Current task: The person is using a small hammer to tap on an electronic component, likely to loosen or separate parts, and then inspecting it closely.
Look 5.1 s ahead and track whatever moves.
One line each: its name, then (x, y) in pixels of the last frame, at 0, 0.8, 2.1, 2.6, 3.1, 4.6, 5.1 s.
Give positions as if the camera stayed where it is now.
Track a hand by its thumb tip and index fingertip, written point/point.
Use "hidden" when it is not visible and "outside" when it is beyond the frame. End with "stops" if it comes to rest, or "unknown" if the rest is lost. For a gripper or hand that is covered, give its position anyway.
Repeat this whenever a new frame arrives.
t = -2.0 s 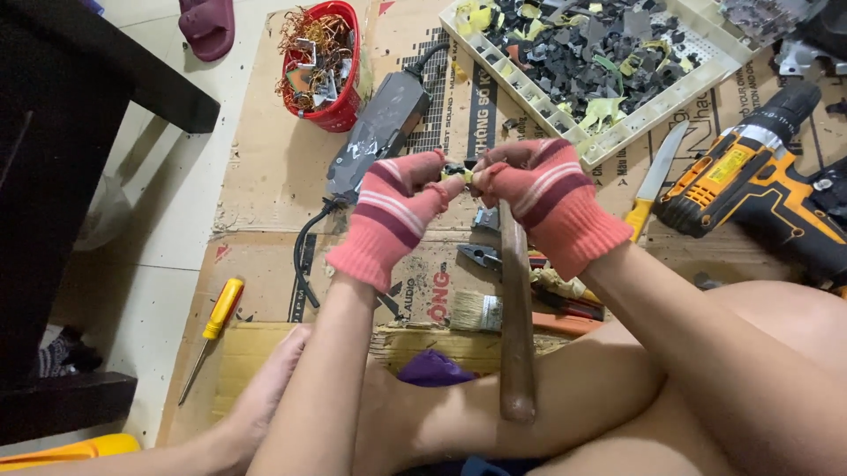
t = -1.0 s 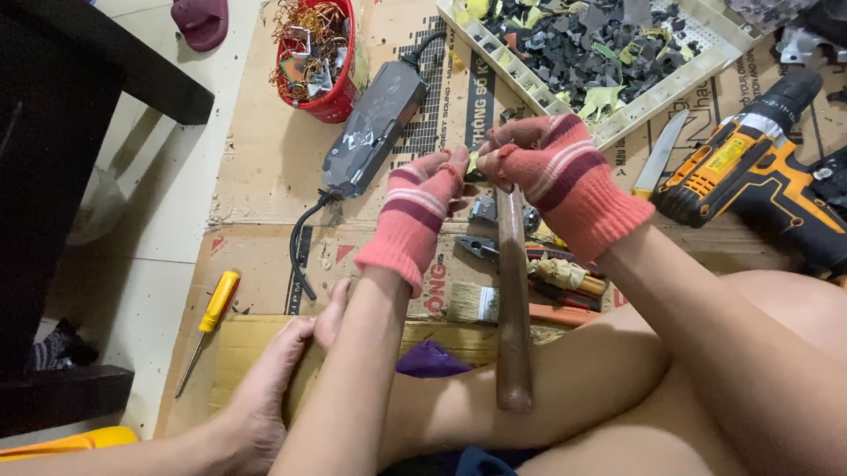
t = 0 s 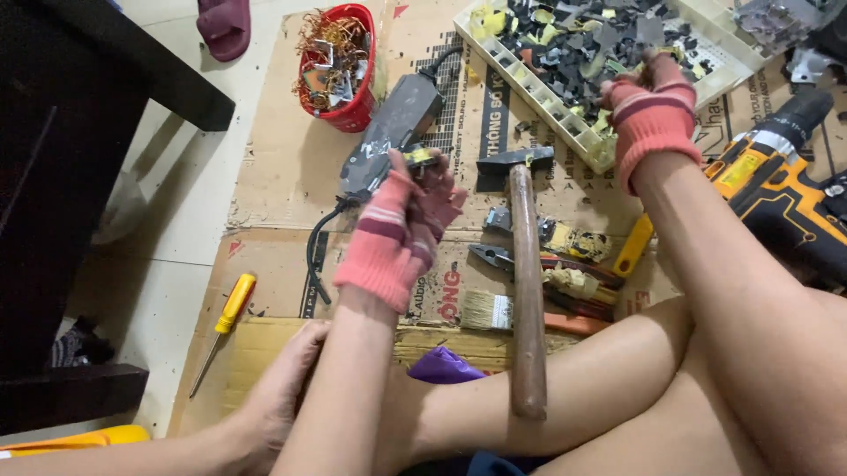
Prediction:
small transformer wrapped in yellow tape: (422, 160) (453, 160) (452, 141) (477, 140) (469, 141) (454, 150) (475, 148)
left hand: (392, 150)/(426, 154) (468, 160)/(450, 150) (438, 126)/(463, 140) (467, 136)/(473, 142) (482, 144)/(491, 127) (428, 134)/(467, 142) (461, 147)/(459, 151)
right hand: (617, 75)/(650, 47) (469, 169)/(468, 156) (470, 182)/(458, 181) (481, 121)/(472, 164) (483, 133)/(475, 159) (478, 143)/(469, 161) (492, 144)/(479, 149)

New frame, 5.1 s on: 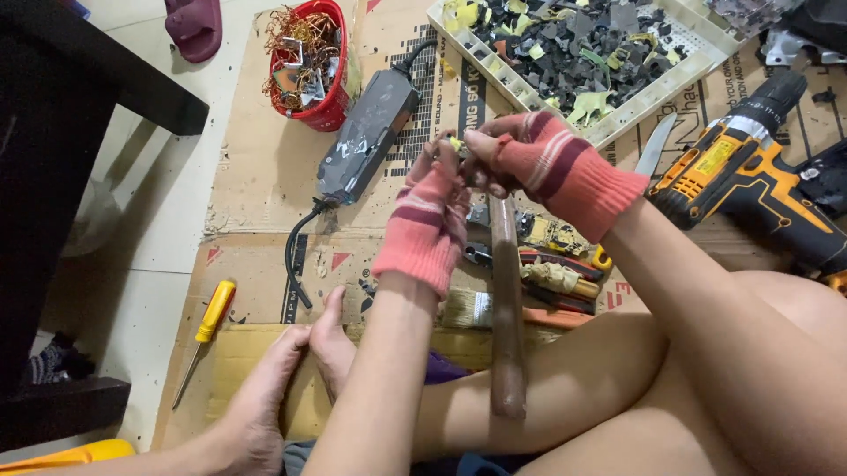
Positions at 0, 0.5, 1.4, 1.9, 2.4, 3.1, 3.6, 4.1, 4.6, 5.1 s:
small transformer wrapped in yellow tape: (457, 145) (457, 143) (476, 144) (479, 157) (469, 142) (462, 161) (461, 147) (450, 155) stops
left hand: (442, 146)/(441, 149) (463, 149)/(462, 127) (481, 131)/(470, 128) (483, 148)/(475, 159) (465, 151)/(456, 152) (445, 151)/(462, 163) (445, 140)/(458, 150) (439, 144)/(454, 168) (458, 152)/(447, 177) (463, 157)/(452, 165)
right hand: (473, 142)/(461, 146) (464, 151)/(462, 136) (484, 156)/(479, 152) (487, 159)/(489, 165) (464, 147)/(464, 154) (508, 107)/(504, 112) (624, 72)/(625, 54) (457, 161)/(469, 156) (467, 154)/(480, 172) (464, 150)/(469, 155)

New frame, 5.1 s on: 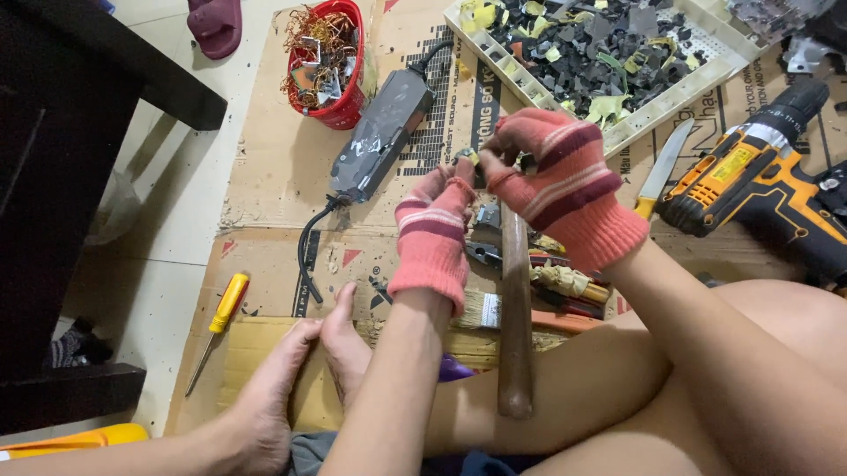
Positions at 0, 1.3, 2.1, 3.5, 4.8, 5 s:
small transformer wrapped in yellow tape: (468, 157) (466, 167) (462, 165) (472, 171) (456, 185) (456, 188)
left hand: (478, 158)/(466, 165) (469, 161)/(460, 176) (460, 167)/(443, 173) (458, 160)/(474, 176) (472, 175)/(461, 180) (465, 181)/(461, 180)
right hand: (479, 151)/(484, 155) (469, 166)/(477, 189) (475, 175)/(475, 176) (510, 147)/(506, 138) (474, 182)/(479, 175) (479, 180)/(483, 169)

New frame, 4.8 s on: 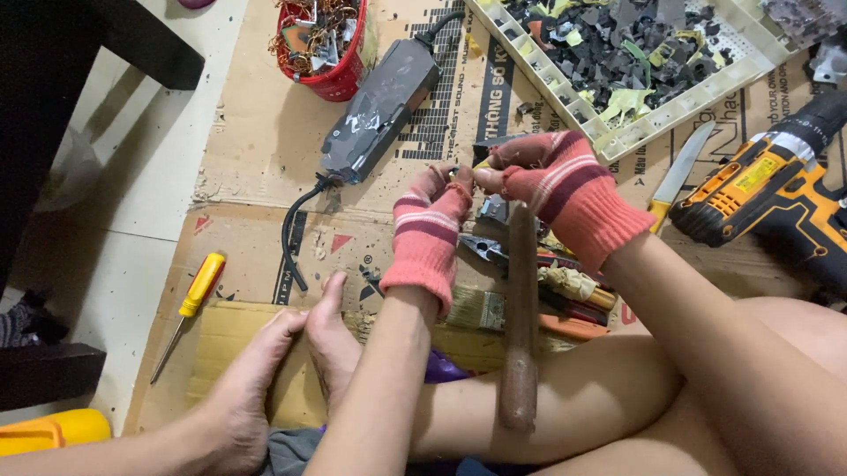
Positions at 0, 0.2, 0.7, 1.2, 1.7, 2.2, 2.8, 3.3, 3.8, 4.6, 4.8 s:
small transformer wrapped in yellow tape: (459, 173) (458, 176) (478, 178) (496, 185) (483, 179) (478, 193) (456, 204) (463, 214) (452, 219) (443, 211) (452, 212)
left hand: (477, 164)/(463, 167) (470, 169)/(463, 167) (467, 163)/(467, 169) (535, 188)/(512, 171) (502, 166)/(479, 178) (495, 181)/(475, 181) (433, 180)/(472, 201) (460, 188)/(469, 200) (456, 190)/(465, 200) (442, 195)/(452, 200) (453, 196)/(460, 192)
right hand: (480, 171)/(485, 163) (484, 169)/(488, 157) (509, 150)/(512, 140) (505, 144)/(501, 135) (493, 140)/(497, 135) (509, 158)/(500, 154) (501, 151)/(488, 148) (469, 188)/(464, 184) (468, 204)/(461, 208) (463, 201)/(454, 199) (444, 190)/(447, 196)

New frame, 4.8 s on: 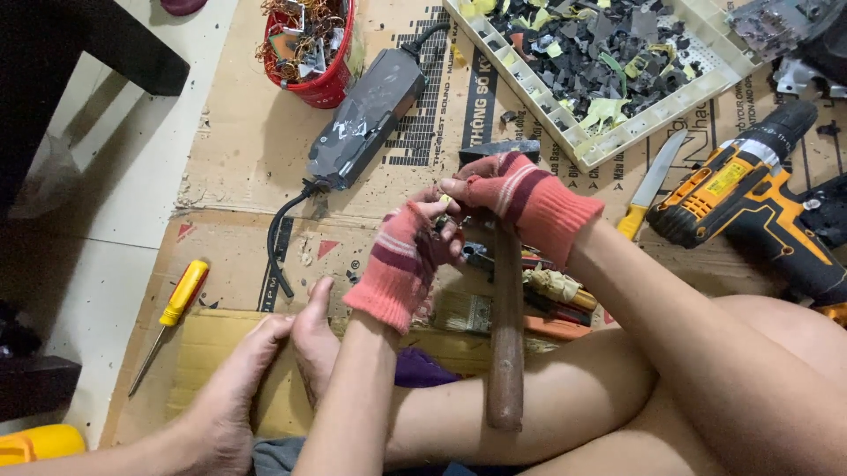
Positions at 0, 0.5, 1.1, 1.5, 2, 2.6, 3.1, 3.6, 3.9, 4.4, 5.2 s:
small transformer wrapped in yellow tape: (443, 216) (446, 217) (467, 210) (460, 212) (488, 183) (473, 199) (456, 206) (464, 204) (474, 204) (443, 232) (482, 227)
left hand: (444, 201)/(451, 197) (476, 205)/(466, 205) (479, 187)/(462, 203) (462, 181)/(459, 192) (506, 151)/(478, 168) (451, 190)/(489, 192) (455, 180)/(468, 190) (461, 188)/(465, 185) (432, 191)/(456, 201) (433, 201)/(450, 233) (478, 231)/(495, 223)
right hand: (436, 194)/(438, 200) (455, 227)/(448, 205) (472, 182)/(460, 192) (456, 168)/(450, 185) (483, 140)/(488, 147) (490, 127)/(497, 136) (449, 187)/(453, 166) (451, 181)/(444, 167) (480, 154)/(479, 152) (435, 192)/(429, 194) (497, 168)/(482, 158)

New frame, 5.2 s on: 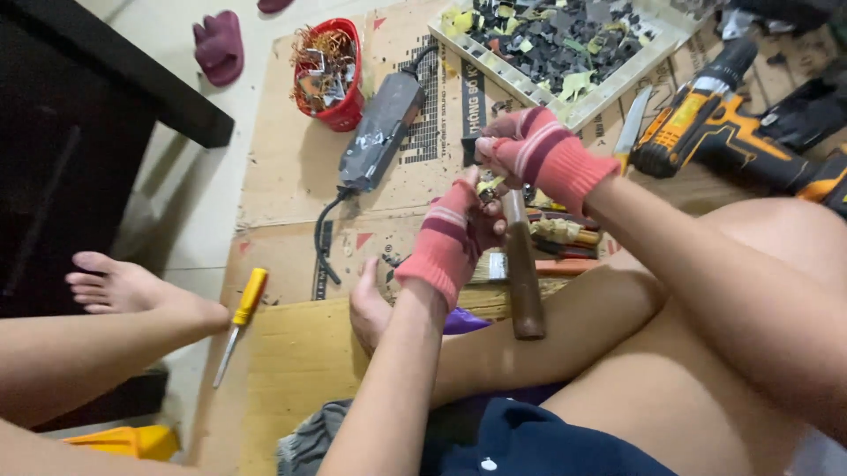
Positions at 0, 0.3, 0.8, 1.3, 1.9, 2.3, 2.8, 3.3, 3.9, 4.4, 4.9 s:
small transformer wrapped in yellow tape: (488, 190) (521, 192) (544, 197) (464, 184) (457, 206) (460, 172) (471, 191) (480, 196) (485, 210) hidden hidden
left hand: (484, 191)/(498, 185) (517, 182)/(517, 193) (546, 175)/(547, 173) (477, 158)/(476, 152) (440, 187)/(454, 188) (458, 143)/(474, 147) (452, 163)/(461, 189) (478, 191)/(475, 211) (476, 201)/(469, 207) (475, 219)/(465, 211) (491, 233)/(476, 211)
right hand: (491, 138)/(479, 137) (530, 159)/(519, 150) (529, 206)/(537, 200) (437, 183)/(426, 182) (465, 191)/(461, 192) (459, 169)/(484, 198) (494, 157)/(500, 159) (473, 170)/(496, 169) (479, 220)/(478, 229) (487, 209)/(492, 220) (472, 205)/(472, 210)

